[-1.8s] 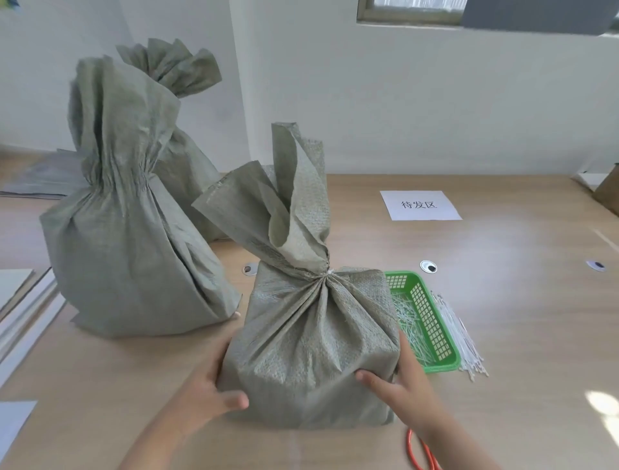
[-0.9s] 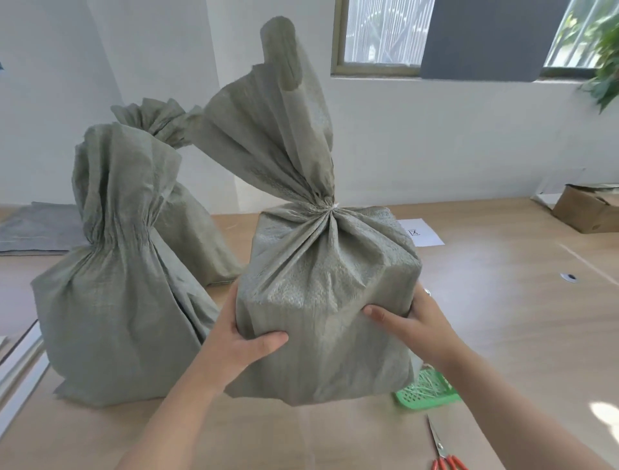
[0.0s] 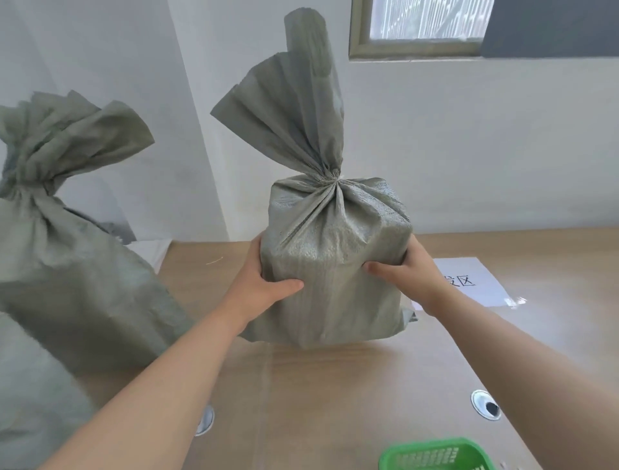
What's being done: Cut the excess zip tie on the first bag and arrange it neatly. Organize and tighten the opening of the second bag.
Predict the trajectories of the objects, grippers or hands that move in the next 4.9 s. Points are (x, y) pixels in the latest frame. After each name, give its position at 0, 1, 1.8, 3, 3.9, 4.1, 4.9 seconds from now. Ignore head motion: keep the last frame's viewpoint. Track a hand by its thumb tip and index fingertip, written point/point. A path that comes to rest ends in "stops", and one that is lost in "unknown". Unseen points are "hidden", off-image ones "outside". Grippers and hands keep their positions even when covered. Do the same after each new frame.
boxy gray-green woven sack: (332, 237) (318, 242) stops
loosely filled gray-green woven sack: (27, 412) (27, 412) (27, 412) (27, 412) (59, 412) (58, 414) (43, 428)
left hand: (300, 285)/(278, 233) (293, 285)/(266, 239) (285, 311)/(248, 257) outside outside outside outside
right hand: (366, 267)/(376, 233) (355, 271)/(365, 234) (362, 288)/(385, 244) outside outside outside outside

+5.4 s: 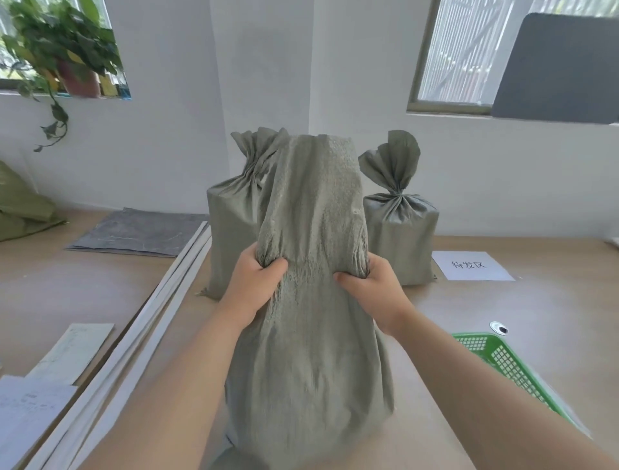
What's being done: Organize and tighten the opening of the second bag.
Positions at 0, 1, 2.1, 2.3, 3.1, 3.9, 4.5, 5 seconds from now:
loosely filled gray-green woven sack: (311, 320) (438, 367) (450, 400) (448, 401) (445, 406) (448, 409) (433, 404) (411, 399)
left hand: (282, 265)/(280, 264) (495, 332)/(476, 324) (529, 321)/(546, 305) (555, 359)/(533, 312) (516, 345)/(524, 354) (550, 380)/(545, 367) (524, 353)/(517, 356) (504, 347)/(504, 346)
right hand: (337, 276)/(341, 274) (565, 342)/(550, 325) (540, 322)/(544, 312) (526, 310)/(523, 298) (520, 311)/(536, 302) (531, 305)/(559, 317) (554, 325)/(526, 309) (569, 378)/(563, 372)

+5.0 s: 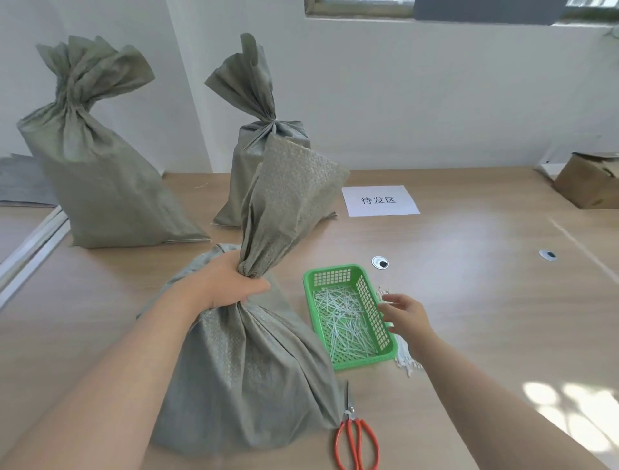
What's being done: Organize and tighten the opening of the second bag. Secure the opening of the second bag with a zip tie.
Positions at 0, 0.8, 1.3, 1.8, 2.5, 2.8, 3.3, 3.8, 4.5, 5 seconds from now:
loosely filled gray-green woven sack: (242, 334) (257, 321) (259, 317) (256, 319) (243, 328) (238, 333) (238, 336) (237, 339) (246, 333) (241, 336)
white zip tie: hidden hidden hidden (408, 343) (387, 262) (321, 249) (198, 234) hidden hidden (214, 300)
left hand: (263, 282)/(248, 282) (275, 273)/(257, 276) (274, 272)/(257, 277) (270, 273)/(255, 276) (272, 259)/(253, 280) (271, 260)/(253, 278) (265, 258)/(254, 252) (239, 270)/(223, 283) (263, 281)/(249, 260) (265, 271)/(247, 265)
right hand: (379, 307)/(381, 302) (401, 331)/(398, 331) (404, 347)/(401, 347) (410, 345)/(407, 349) (392, 274)/(388, 279) (324, 253)/(321, 259) (268, 270)/(281, 275) (269, 269)/(269, 273) (261, 289)/(256, 289) (259, 281)/(254, 281)

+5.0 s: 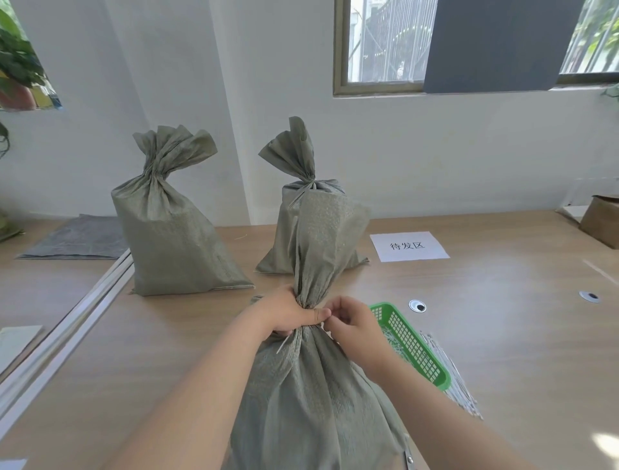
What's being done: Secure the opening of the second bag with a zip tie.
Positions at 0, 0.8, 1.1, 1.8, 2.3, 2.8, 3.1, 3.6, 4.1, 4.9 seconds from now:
loosely filled gray-green woven sack: (311, 370) (305, 380) (302, 379) (299, 377) (292, 378) (291, 375) (290, 379) (290, 377) (291, 377) (297, 375)
white zip tie: (288, 336) (284, 336) (301, 332) (315, 329) (306, 328) (306, 327) (305, 326) (306, 324) (305, 326) (313, 323)
left hand: (332, 310)/(312, 306) (316, 324)/(314, 326) (315, 315)/(314, 316) (315, 333)/(314, 327) (305, 328)/(304, 321) (305, 320)/(310, 320) (308, 323)/(310, 319) (308, 323)/(307, 319) (306, 322)/(305, 319) (318, 326)/(311, 322)
right hand: (327, 318)/(323, 318) (291, 338)/(318, 335) (307, 329)/(317, 339) (310, 323)/(324, 337) (305, 339)/(304, 331) (308, 315)/(305, 314) (309, 322)/(307, 318) (306, 323)/(306, 318) (303, 324)/(304, 319) (312, 318)/(315, 333)

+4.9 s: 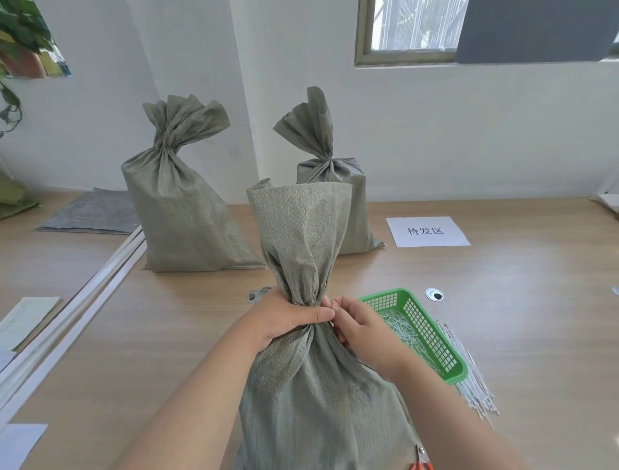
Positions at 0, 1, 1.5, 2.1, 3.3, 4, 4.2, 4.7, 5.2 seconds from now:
loosely filled gray-green woven sack: (312, 366) (318, 374) (317, 377) (316, 379) (310, 381) (307, 375) (309, 375) (305, 377) (308, 373)
white zip tie: (330, 312) (336, 321) (333, 322) (326, 320) (320, 325) (330, 321) stops
red-handled scissors: (420, 462) (420, 462) (420, 462) (420, 462) (420, 462) (420, 462) (420, 462) (420, 462) outside
left hand: (336, 317)/(329, 311) (329, 326)/(326, 325) (328, 329)/(328, 324) (327, 330)/(328, 319) (319, 330)/(320, 321) (318, 327)/(313, 303) (320, 325)/(318, 305) (320, 322)/(315, 305) (315, 321)/(316, 307)
right hand: (329, 307)/(332, 323) (342, 317)/(348, 334) (343, 323)/(337, 329) (332, 326)/(328, 330) (325, 327)/(345, 336) (352, 344)/(353, 315) (375, 356)/(374, 336) (416, 422)/(420, 412) outside

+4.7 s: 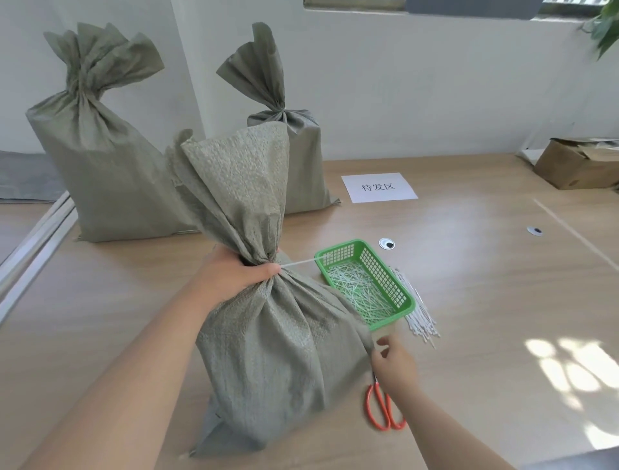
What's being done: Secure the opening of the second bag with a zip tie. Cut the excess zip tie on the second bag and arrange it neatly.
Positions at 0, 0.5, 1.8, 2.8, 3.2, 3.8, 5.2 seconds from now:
loosely filled gray-green woven sack: (271, 320) (274, 316) (278, 313) (264, 306) (264, 307) (264, 308) (275, 313)
white zip tie: (293, 264) (294, 264) (293, 260) (293, 253) (293, 255) (294, 256) (276, 266)
red-handled scissors: (379, 395) (379, 388) (361, 260) (296, 274) (291, 274) (293, 279) (388, 351)
right hand: (373, 351)/(376, 343) (381, 396)/(385, 392) (347, 273)/(354, 269) (281, 284)/(293, 297) (280, 283)/(293, 300) (281, 289)/(293, 304) (383, 361)/(389, 358)

